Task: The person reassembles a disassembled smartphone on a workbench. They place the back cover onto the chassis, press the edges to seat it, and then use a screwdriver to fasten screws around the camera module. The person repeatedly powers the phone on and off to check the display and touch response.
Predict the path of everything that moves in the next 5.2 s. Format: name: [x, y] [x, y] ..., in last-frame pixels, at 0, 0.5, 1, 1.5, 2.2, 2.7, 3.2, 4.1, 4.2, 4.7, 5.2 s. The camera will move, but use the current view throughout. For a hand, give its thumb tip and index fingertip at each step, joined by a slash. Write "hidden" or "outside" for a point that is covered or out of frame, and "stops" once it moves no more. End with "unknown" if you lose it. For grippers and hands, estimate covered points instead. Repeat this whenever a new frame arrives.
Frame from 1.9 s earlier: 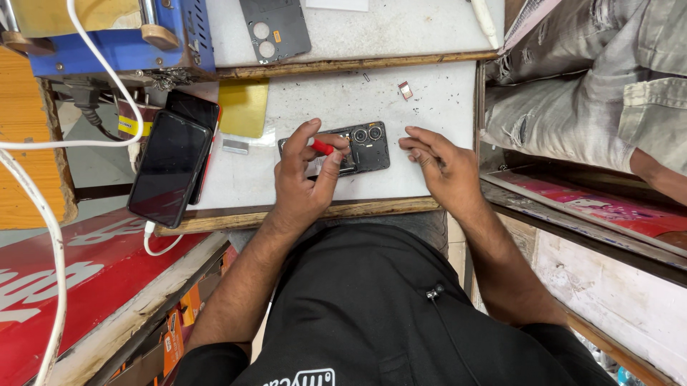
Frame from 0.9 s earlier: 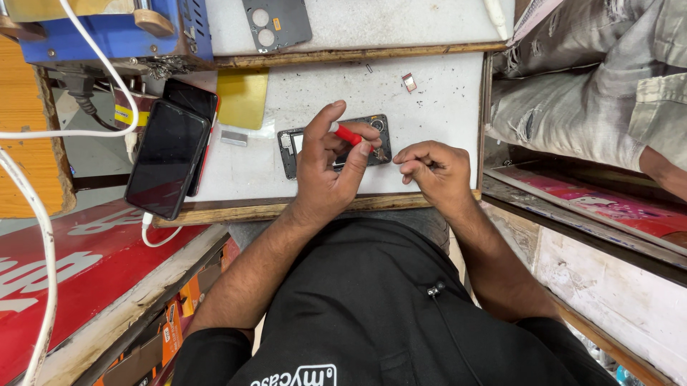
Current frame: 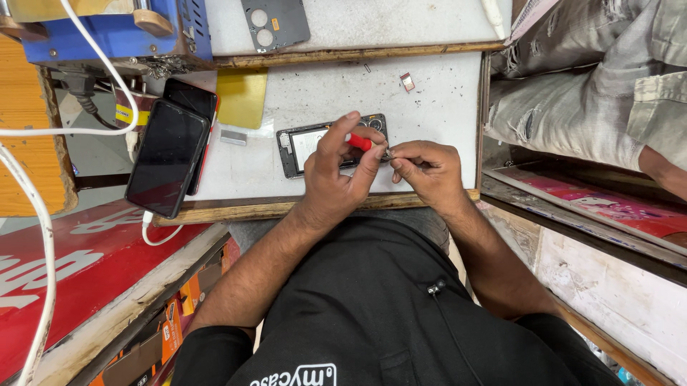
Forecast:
black smartphone without back cover: [333, 146] [333, 146] [333, 146] [333, 146] [333, 146] [333, 146] [333, 146] [332, 144] [340, 143] [338, 78] [339, 92]
red-handled screwdriver: [363, 144] [365, 144] [369, 141] hidden hidden hidden hidden [443, 108] [431, 96] stops
left hand: [380, 150]/[356, 115] [380, 149]/[365, 120] [381, 145]/[370, 119] [383, 157]/[420, 149] [376, 156]/[414, 138] [374, 162]/[413, 141] [376, 168]/[416, 142] [337, 173]/[348, 127] [340, 175]/[340, 117] [291, 67]/[355, 67] [297, 81]/[360, 88]
right hand: [394, 163]/[392, 154] [438, 134]/[424, 117] [446, 132]/[424, 120] [417, 137]/[416, 121] [400, 149]/[401, 106] [395, 148]/[400, 105] [400, 146]/[404, 112] [433, 120]/[430, 115] [423, 140]/[427, 125] [387, 72]/[366, 68] [373, 99]/[368, 100]

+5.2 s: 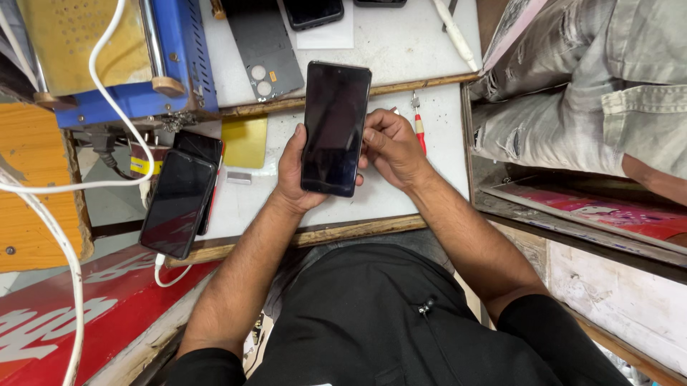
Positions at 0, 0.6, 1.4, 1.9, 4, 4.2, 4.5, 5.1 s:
black smartphone without back cover: [335, 129] [338, 127] [340, 129] [343, 138] [332, 129] [327, 128] [312, 116] [321, 114]
left hand: [297, 122]/[354, 124] [296, 126]/[353, 125] [296, 129]/[354, 128] [300, 144]/[359, 136] [305, 137]/[346, 106] [300, 136]/[339, 102] [281, 129]/[313, 95] [287, 117]/[319, 101]
right hand: [367, 132]/[363, 134] [376, 131]/[369, 131] [373, 133]/[368, 134] [378, 144]/[372, 147] unknown

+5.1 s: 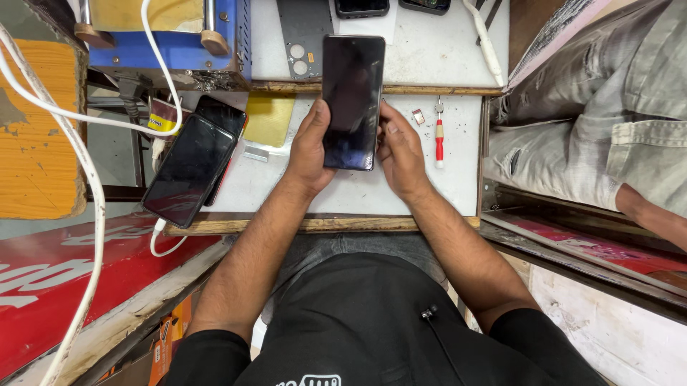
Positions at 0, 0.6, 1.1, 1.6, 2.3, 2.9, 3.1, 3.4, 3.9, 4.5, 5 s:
black smartphone without back cover: [352, 103] [362, 115] [364, 114] [371, 114] [372, 118] [372, 123] [370, 124] [376, 120] [360, 130] [372, 123] [371, 125]
left hand: [320, 100]/[350, 91] [344, 108]/[355, 91] [351, 111]/[355, 89] [351, 115]/[353, 91] [330, 172]/[328, 149] [353, 147]/[344, 113] [337, 128]/[325, 92] [363, 159]/[330, 93] [343, 140]/[312, 88] [365, 166]/[342, 103] [364, 169]/[342, 105]
right hand: [392, 124]/[370, 102] [388, 125]/[374, 114] [391, 120]/[381, 121] [396, 111]/[364, 111] [413, 109]/[361, 100] [410, 114]/[358, 109] [410, 114]/[359, 108] [410, 116]/[362, 111] [395, 119]/[349, 118] [403, 117]/[357, 114] [402, 122]/[357, 116]

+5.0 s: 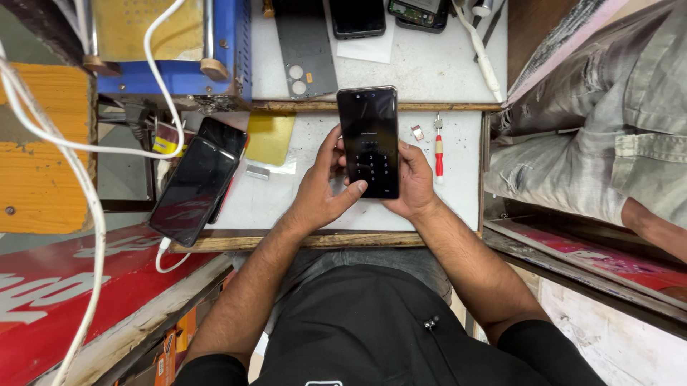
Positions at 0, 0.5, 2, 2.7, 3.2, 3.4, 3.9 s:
black smartphone without back cover: [369, 143] [370, 143] [371, 143] [365, 140] [353, 146] [335, 162] [443, 171]
left hand: [362, 186]/[340, 124] [361, 185]/[338, 125] [363, 184]/[340, 126] [362, 180]/[334, 123] [359, 197]/[339, 135] [331, 195]/[336, 145] [404, 156]/[411, 131]
right hand: [400, 140]/[355, 134] [400, 137]/[353, 131] [401, 137]/[360, 134] [397, 138]/[353, 130] [371, 170]/[363, 127] [394, 158]/[386, 130] [495, 170]/[437, 143]

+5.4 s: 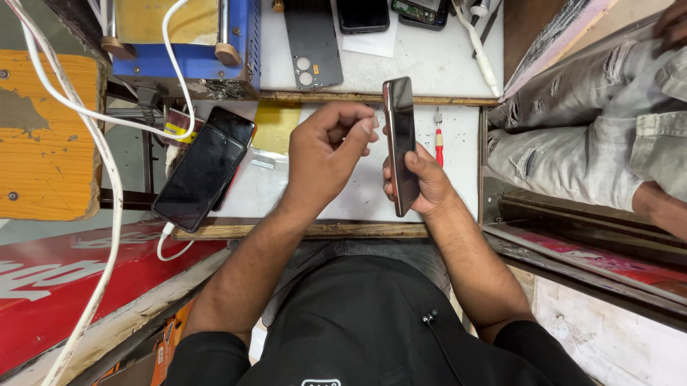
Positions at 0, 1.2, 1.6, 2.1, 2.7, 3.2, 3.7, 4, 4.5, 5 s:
black smartphone without back cover: [401, 146] [390, 160] [386, 162] [381, 159] [377, 162] [376, 165] [378, 167] [378, 169] [351, 165] [323, 149]
small SIM card tray: [374, 122] [363, 111] [357, 118] hidden hidden hidden hidden hidden hidden hidden
left hand: [369, 124]/[372, 116] [354, 120]/[360, 115] [358, 128]/[362, 122] [346, 133]/[358, 115] [349, 127]/[349, 110] [348, 142]/[355, 113] [357, 150]/[363, 115] [358, 142]/[361, 116] [342, 176]/[340, 153] [315, 159]/[313, 139]
right hand: [413, 155]/[387, 136] [404, 165]/[374, 143] [398, 164]/[371, 142] [389, 164]/[371, 135] [381, 172]/[369, 135] [379, 177]/[366, 137] [382, 178]/[372, 135] [378, 180]/[367, 136] [365, 176]/[353, 150] [431, 154]/[450, 123]

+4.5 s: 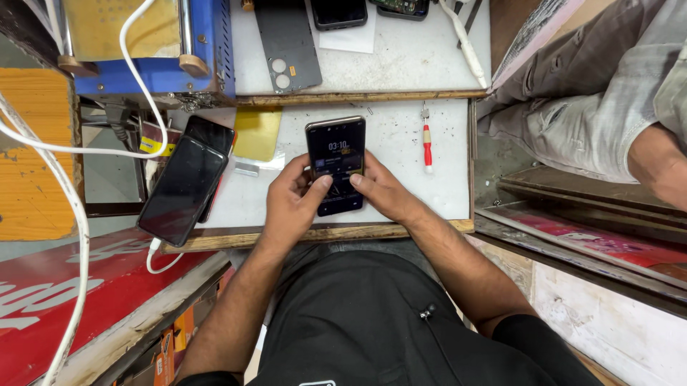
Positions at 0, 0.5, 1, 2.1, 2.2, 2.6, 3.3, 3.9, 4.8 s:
black smartphone without back cover: [337, 166] [306, 152] [319, 158] [318, 159] [320, 159] [365, 174] [370, 191] [345, 174] [343, 173]
red-handled screwdriver: [427, 140] [424, 137] [348, 126] [348, 126] [348, 126] [348, 126] [282, 159] [248, 176] [248, 169]
left hand: [328, 179]/[324, 155] [299, 164]/[296, 142] [309, 169]/[309, 148] [306, 160]/[311, 144] [308, 159]/[312, 142] [359, 194]/[371, 171] [345, 154]/[345, 127] [249, 174]/[239, 167] [304, 193]/[286, 178]
right hand: [352, 177]/[339, 149] [419, 149]/[437, 116] [404, 141]/[414, 109] [403, 150]/[414, 115] [385, 156]/[393, 120] [428, 145]/[419, 125] [405, 168]/[401, 144] [391, 169]/[387, 150] [369, 197]/[366, 170]

